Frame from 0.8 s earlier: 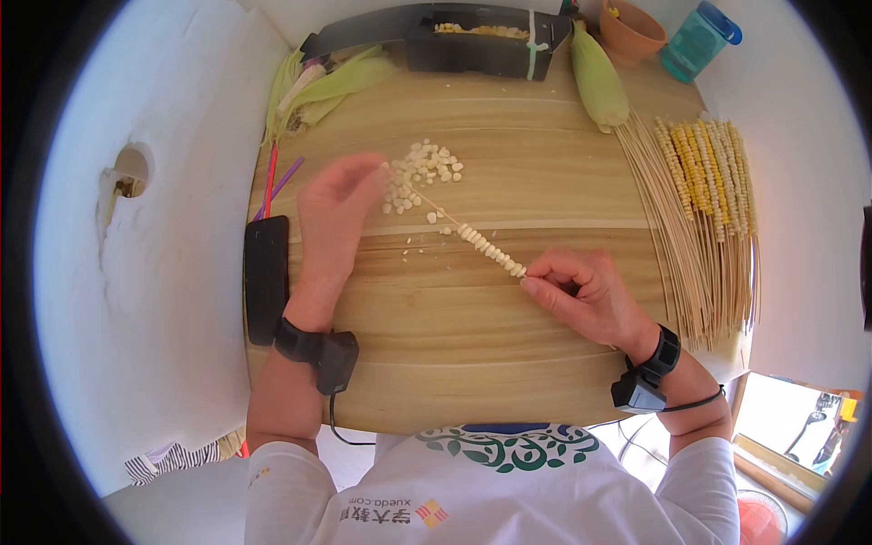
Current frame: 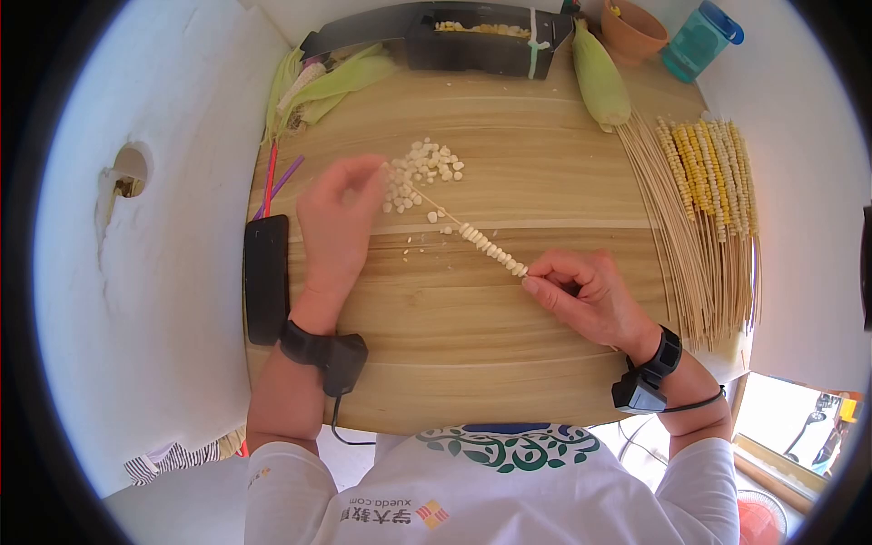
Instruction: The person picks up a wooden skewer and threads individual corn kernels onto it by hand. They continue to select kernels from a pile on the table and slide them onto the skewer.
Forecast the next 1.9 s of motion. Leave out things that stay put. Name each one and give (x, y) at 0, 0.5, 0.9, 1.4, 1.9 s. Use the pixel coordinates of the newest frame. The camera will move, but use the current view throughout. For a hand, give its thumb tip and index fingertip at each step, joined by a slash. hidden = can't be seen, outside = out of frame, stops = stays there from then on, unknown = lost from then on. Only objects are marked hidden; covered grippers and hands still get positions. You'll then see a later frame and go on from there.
wooden skewer with corn kernels: (480, 241) (480, 242) (481, 242) (484, 238) (493, 229)
pale corn kernel: (386, 166) (393, 166) (396, 168) (432, 186) (473, 207)
left hand: (378, 176)/(377, 164) (375, 181)/(379, 166) (381, 182)/(383, 165) (402, 193)/(405, 173) (448, 228)/(464, 202)

